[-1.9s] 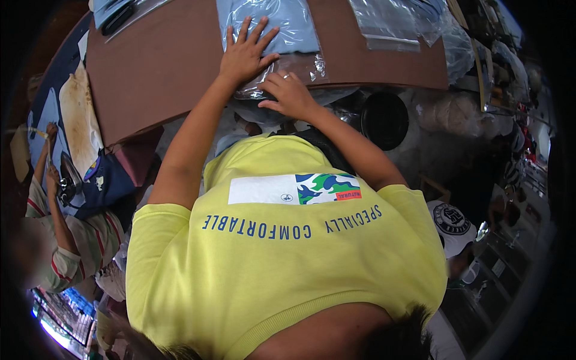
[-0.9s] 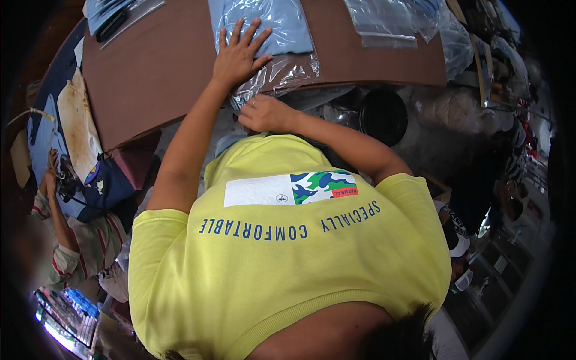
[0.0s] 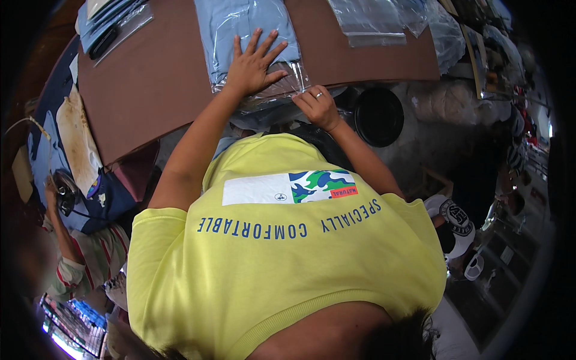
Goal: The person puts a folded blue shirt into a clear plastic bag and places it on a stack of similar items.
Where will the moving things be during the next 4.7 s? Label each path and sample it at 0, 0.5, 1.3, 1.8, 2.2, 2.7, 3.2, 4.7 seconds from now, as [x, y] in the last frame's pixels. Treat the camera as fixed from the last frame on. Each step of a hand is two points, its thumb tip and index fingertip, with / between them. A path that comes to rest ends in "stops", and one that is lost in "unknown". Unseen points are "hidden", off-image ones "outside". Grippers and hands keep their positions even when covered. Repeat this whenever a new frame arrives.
folded blue shirt in clear bag: [245, 25] [246, 25] [247, 24] [244, 37] [244, 30] [244, 25] [245, 21] [254, 31]
right hand: [301, 102]/[298, 97] [310, 95]/[308, 86] [310, 91]/[294, 66] [302, 78]/[299, 74] [295, 37]/[293, 38] [290, 25]/[292, 31] [289, 23]/[292, 26] [308, 46]/[290, 33]

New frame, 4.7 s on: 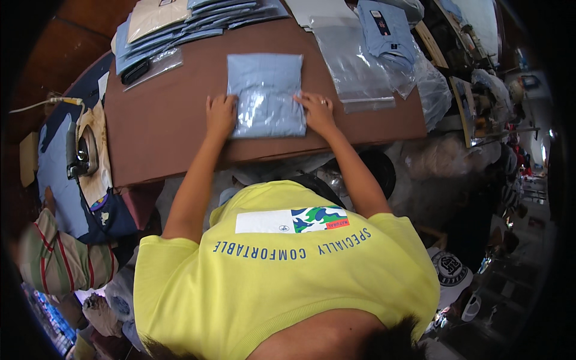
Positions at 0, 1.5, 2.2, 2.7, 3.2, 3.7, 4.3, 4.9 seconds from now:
folded blue shirt in clear bag: [265, 94] [267, 101] [267, 96] [247, 87] outside [168, 2] stops
left hand: [232, 105]/[234, 99] [270, 96]/[263, 78] [261, 90]/[247, 71] [228, 118]/[215, 106] [157, 10]/[144, 4] [201, 37]/[193, 26] [356, 53]/[351, 44] [365, 43]/[357, 40]
right hand: [310, 112]/[296, 99] [271, 93]/[274, 73] [281, 86]/[285, 66] [288, 106]/[290, 87] outside [381, 51]/[385, 49] [401, 53]/[406, 56] [398, 52]/[400, 55]

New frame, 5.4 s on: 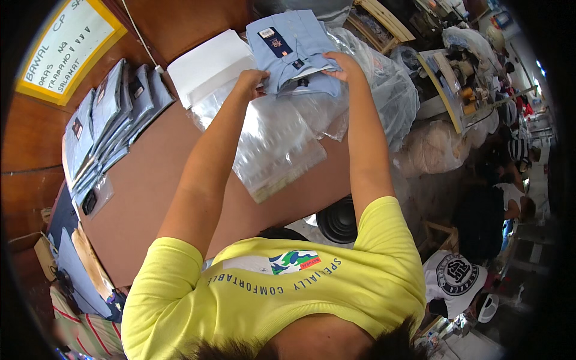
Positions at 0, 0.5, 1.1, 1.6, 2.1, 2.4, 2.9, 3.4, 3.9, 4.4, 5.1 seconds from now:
folded blue shirt with tags: [292, 49] [290, 50] [172, 180] [162, 230] [162, 225] stops
clear plastic bag: hidden hidden hidden [253, 130] [253, 130] [253, 130] [253, 127] [239, 140] [238, 139] [239, 140] [284, 109]
left hand: [270, 72]/[265, 75] [275, 77]/[268, 82] [160, 210]/[160, 208] [162, 246]/[158, 242] [148, 208]/[145, 205] [147, 208]/[145, 203] [173, 200]/[171, 195] [250, 180]/[244, 168] [253, 195]/[244, 160] [245, 183]/[244, 177] [236, 186]/[246, 181]
right hand: [322, 53]/[321, 54] [321, 59]/[323, 55] [211, 170]/[209, 160] [199, 222]/[202, 204] [185, 186]/[186, 175] [185, 187]/[187, 178] [254, 146]/[260, 144] [244, 151]/[256, 144] [241, 176]/[249, 160] [253, 168]/[256, 163] [333, 112]/[336, 108]

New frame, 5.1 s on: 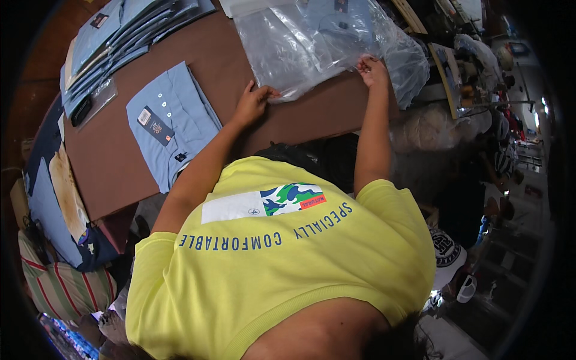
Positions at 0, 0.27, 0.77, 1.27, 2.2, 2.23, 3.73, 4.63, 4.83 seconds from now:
clear plastic bag: [320, 43] [359, 32] [357, 19] [211, 87] [140, 62] [137, 61] [109, 78] [133, 60] [138, 55]
left hand: [262, 99]/[274, 94] [262, 100]/[274, 95] [252, 83]/[258, 71] [188, 110]/[194, 98] [141, 145]/[141, 132] [140, 146]/[140, 133] [134, 123]/[133, 113] [134, 125]/[132, 116] [117, 118]/[116, 116]
right hand: [363, 56]/[365, 54] [397, 46]/[399, 46] [340, 17]/[338, 9] [225, 75]/[228, 64] [179, 17]/outside [176, 13]/outside [163, 72]/[162, 60] [195, 72]/[190, 68] [201, 72]/[193, 70]

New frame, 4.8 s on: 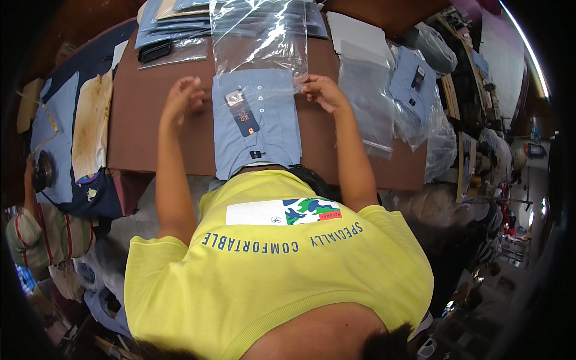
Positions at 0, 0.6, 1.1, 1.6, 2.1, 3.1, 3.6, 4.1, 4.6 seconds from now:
clear plastic bag: [259, 38] [261, 65] [251, 43] [252, 54] [242, 50] [241, 39] [247, 37] [260, 38] [275, 40]
left hand: [199, 81]/[196, 78] outside outside [222, 109]/[211, 102] [218, 95]/[209, 85] [209, 61]/[205, 56] [210, 76]/[204, 69] [218, 82]/[223, 78] [223, 72]/[220, 85]
right hand: [304, 89]/[296, 82] [309, 105]/[302, 95] [296, 97]/[296, 89] [298, 103]/[294, 96] [279, 93]/[281, 90] [257, 94]/[255, 83] [291, 65]/[298, 62] [295, 76]/[292, 71] [292, 95]/[293, 84]

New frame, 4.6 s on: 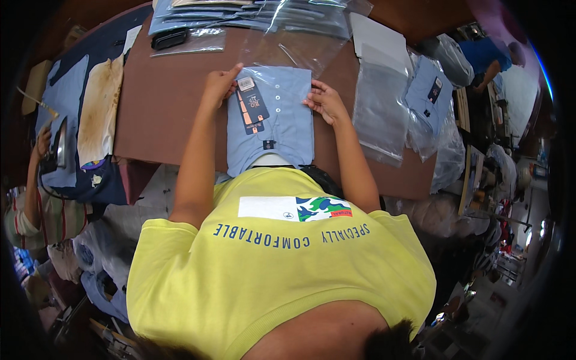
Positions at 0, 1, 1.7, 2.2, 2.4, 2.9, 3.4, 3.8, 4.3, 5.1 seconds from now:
clear plastic bag: [295, 38] [284, 37] [278, 50] [272, 44] [274, 48] [275, 48] [271, 44] stops
left hand: [239, 66]/[235, 79] [227, 79]/[226, 78] [224, 90]/[225, 88] [223, 84]/[229, 73] [221, 84]/[229, 72] [214, 68]/[225, 65] [218, 73]/[225, 66] [219, 89]/[228, 75] [221, 76]/[222, 73] [223, 73]/[223, 71]
right hand: [309, 95]/[310, 83] [306, 95]/[308, 82] [307, 98]/[308, 84] [306, 87]/[309, 78] [261, 118]/[255, 108] [258, 126]/[250, 114] [305, 85]/[305, 65] [301, 80]/[304, 64] [305, 74]/[306, 73] [286, 88]/[293, 62]

